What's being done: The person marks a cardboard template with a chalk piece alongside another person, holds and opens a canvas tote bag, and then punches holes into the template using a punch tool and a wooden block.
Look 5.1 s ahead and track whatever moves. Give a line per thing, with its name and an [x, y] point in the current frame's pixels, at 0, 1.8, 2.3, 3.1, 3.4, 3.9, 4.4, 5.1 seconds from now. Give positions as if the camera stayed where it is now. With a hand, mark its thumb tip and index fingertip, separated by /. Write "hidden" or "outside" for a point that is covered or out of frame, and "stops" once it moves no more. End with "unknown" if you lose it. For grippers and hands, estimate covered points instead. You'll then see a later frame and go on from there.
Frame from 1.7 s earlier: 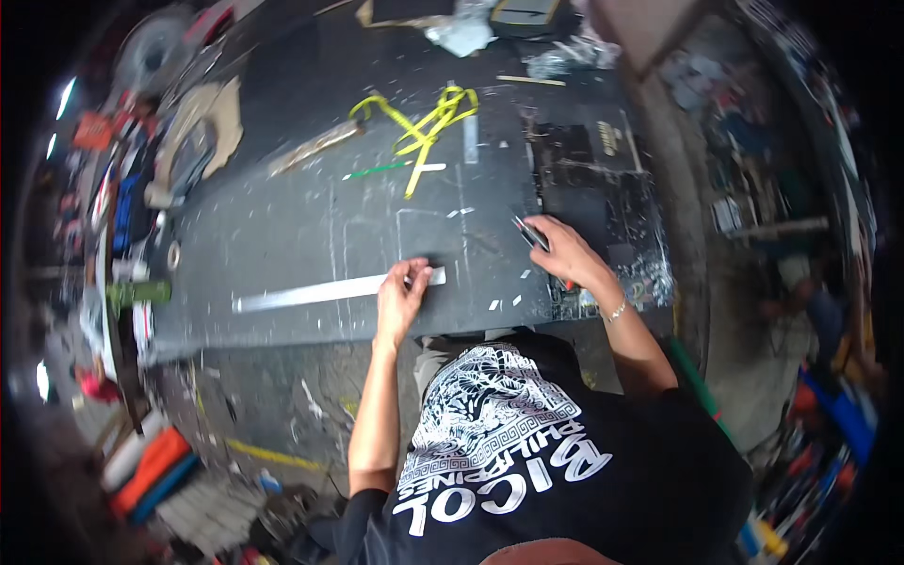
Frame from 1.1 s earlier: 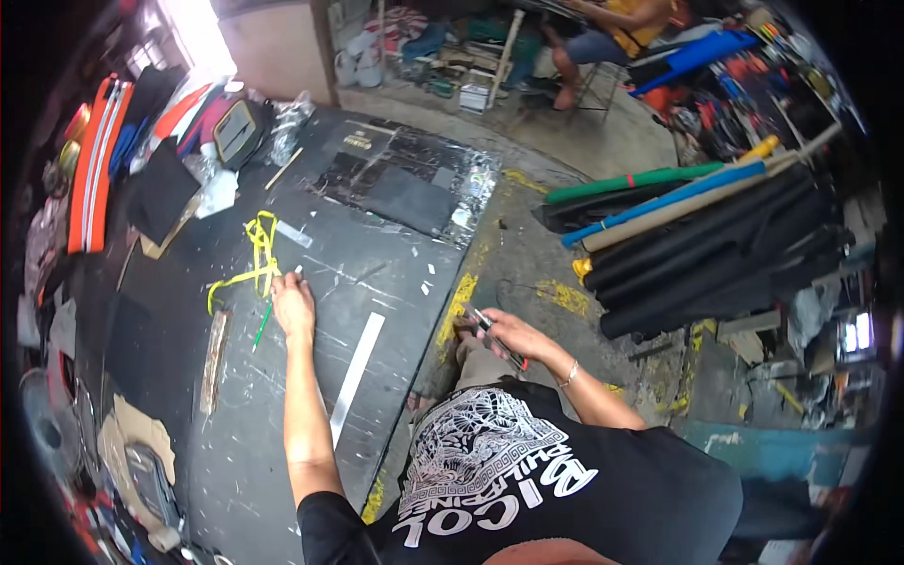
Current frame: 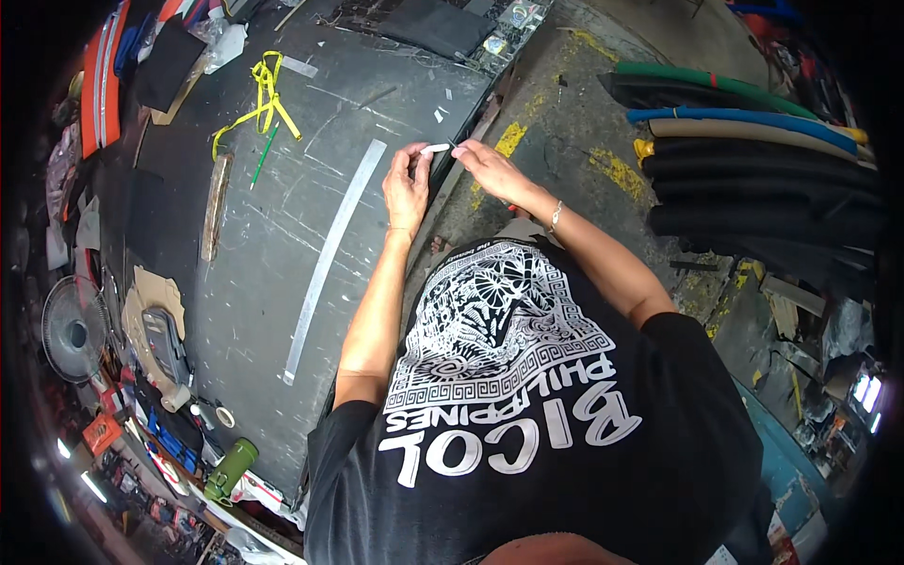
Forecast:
right hand: [463, 150]/[464, 155] [458, 154]/[463, 171] [458, 153]/[461, 171] [457, 157]/[461, 167] [454, 157]/[458, 173] stops

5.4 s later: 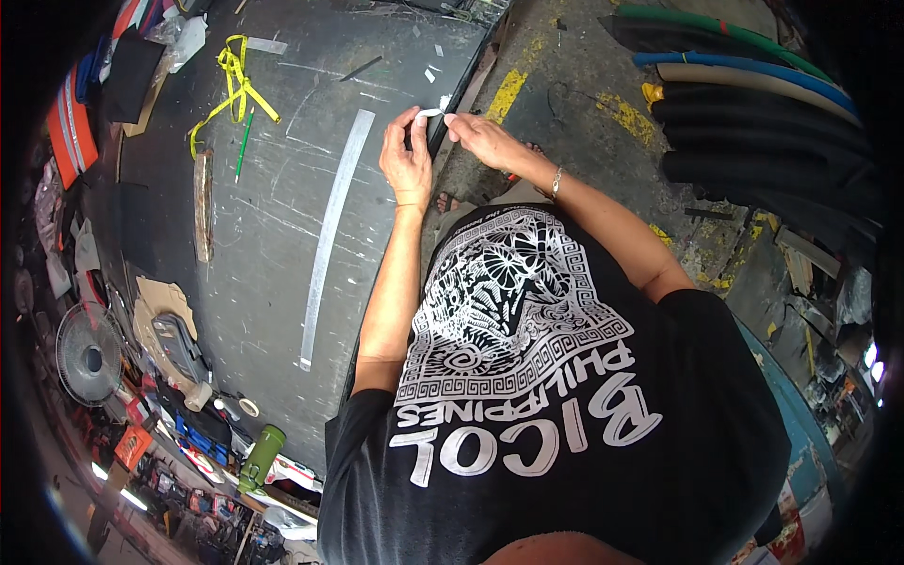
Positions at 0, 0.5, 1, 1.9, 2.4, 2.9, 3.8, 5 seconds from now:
white chalk piece: [429, 113] [432, 113] [431, 114] [410, 113] [411, 109] [362, 132] outside hidden
black and red utility knife: [448, 114] [449, 114] [447, 115] [448, 117] [473, 112] [407, 122] [442, 29] hidden
left hand: [422, 119]/[416, 112] [425, 118]/[421, 108] [426, 118]/[420, 108] [405, 117]/[397, 116] [403, 115]/[401, 112] [340, 150]/[340, 136] outside unknown
right hand: [452, 118]/[458, 136] [452, 117]/[463, 137] [450, 117]/[460, 137] [460, 124]/[477, 117] [479, 108]/[499, 109] [427, 126]/[434, 119] [661, 3]/outside unknown

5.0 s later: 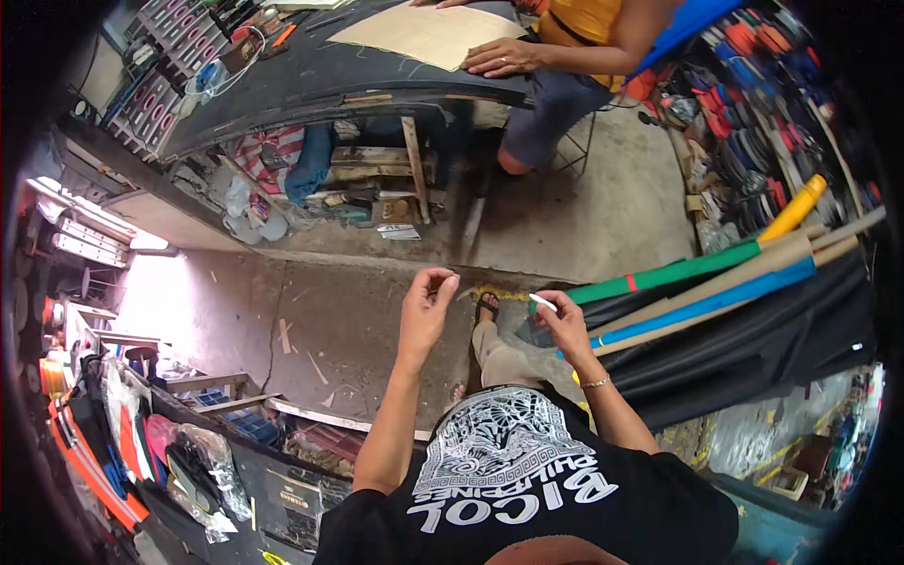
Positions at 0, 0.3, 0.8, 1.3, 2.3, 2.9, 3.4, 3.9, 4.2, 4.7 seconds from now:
white chalk piece: [544, 302] [489, 201] [418, 117] [420, 75] [473, 19] [413, 79] [409, 82] [427, 42] [487, 23] [481, 33]
left hand: [456, 278]/[453, 276] [408, 182]/[403, 179] [376, 59]/[374, 40] [398, 48]/[402, 34] [393, 51]/[395, 40] [393, 52]/[396, 40] unknown
right hand: [540, 309]/[537, 299] [488, 207]/[485, 200] [420, 123]/[418, 113] [425, 80]/[424, 68] [470, 21]/[473, 22] [413, 79]/[422, 81] [412, 81]/[417, 84] [431, 43]/[433, 47] [483, 23]/[486, 24] [480, 31]/[486, 32]

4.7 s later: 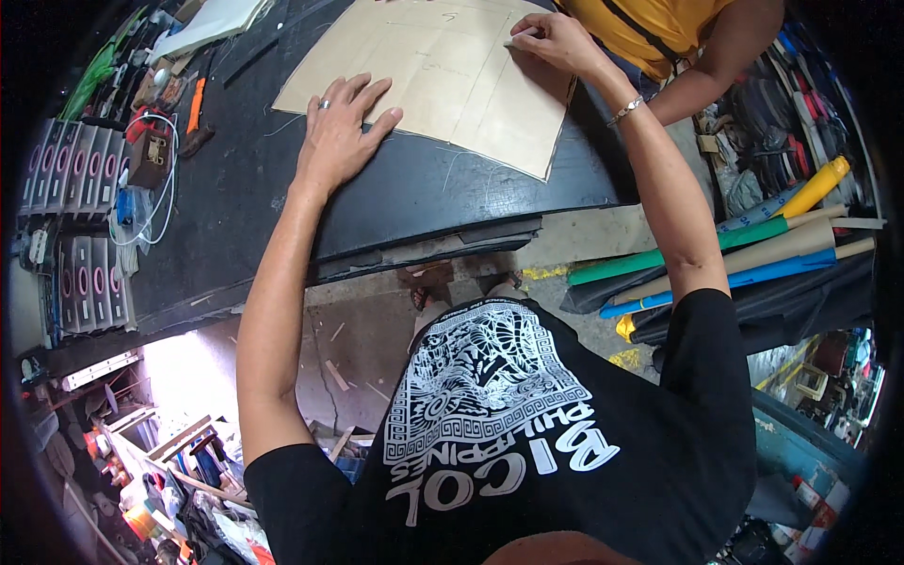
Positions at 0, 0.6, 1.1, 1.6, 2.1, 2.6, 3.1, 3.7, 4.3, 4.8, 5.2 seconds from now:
white chalk piece: [518, 38] [512, 37] [518, 17] [516, 19] [535, 22] [533, 22] [535, 15] outside outside [410, 12] [407, 12]
right hand: [520, 38]/[521, 33] [514, 38]/[519, 35] [521, 11]/[524, 14] [517, 15]/[526, 15] [537, 18]/[542, 24] [536, 21]/[539, 19] [536, 20]/[546, 22] outside outside [406, 9]/[409, 4] [404, 14]/[406, 10]

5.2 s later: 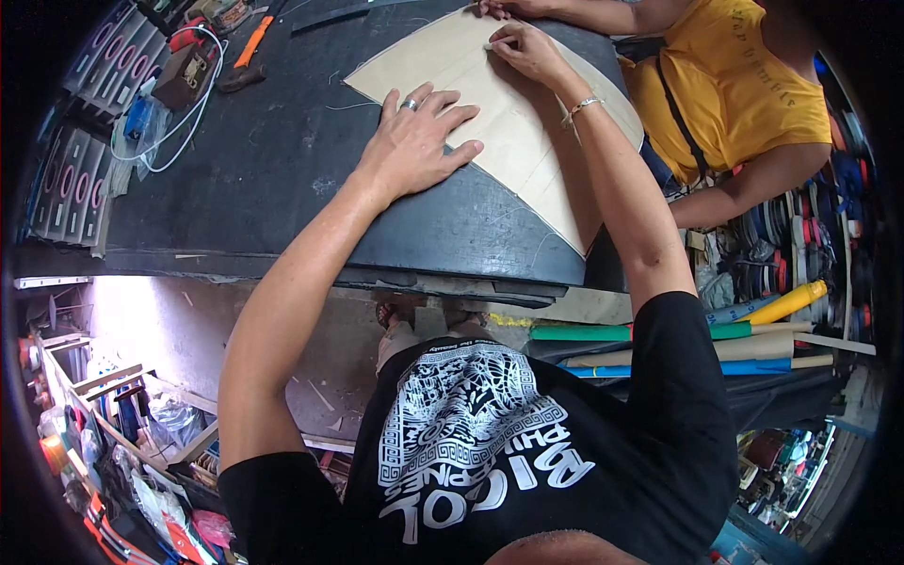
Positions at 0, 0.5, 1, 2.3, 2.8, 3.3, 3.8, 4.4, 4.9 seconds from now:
white chalk piece: [499, 42] [495, 42] [512, 30] [529, 32] [537, 32] [536, 30] [524, 27] [523, 25] [609, 169]
right hand: [497, 43]/[498, 40] [499, 36]/[504, 36] [513, 26]/[518, 30] [523, 33]/[530, 37] [542, 23]/[541, 28] [534, 30]/[538, 39] [526, 26]/[534, 35] [527, 21]/[526, 26] [619, 170]/[608, 159]

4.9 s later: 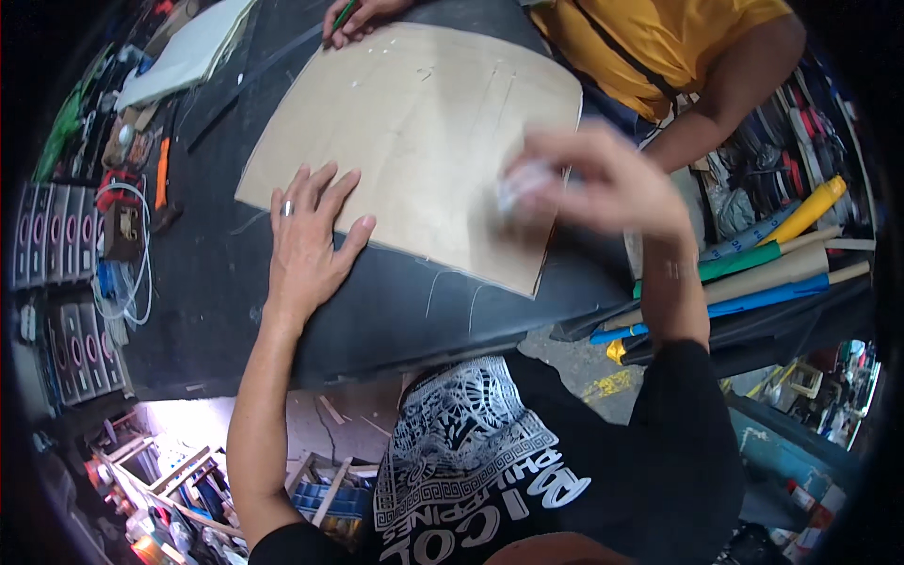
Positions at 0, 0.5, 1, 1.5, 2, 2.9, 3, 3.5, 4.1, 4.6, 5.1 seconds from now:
white chalk piece: [520, 186] [608, 268] [557, 57] [560, 43] [560, 26] [427, 152] [425, 158] [478, 109] [524, 73] [516, 73] [504, 63]
right hand: [532, 185]/[517, 170] [609, 281]/[602, 268] [553, 62]/[544, 60] [561, 41]/[562, 39] [561, 27]/[564, 21] [466, 168]/[438, 141] [464, 177]/[434, 151] [607, 15]/[607, 4] [526, 73]/[523, 70] [518, 71]/[519, 65] [502, 64]/[503, 60]

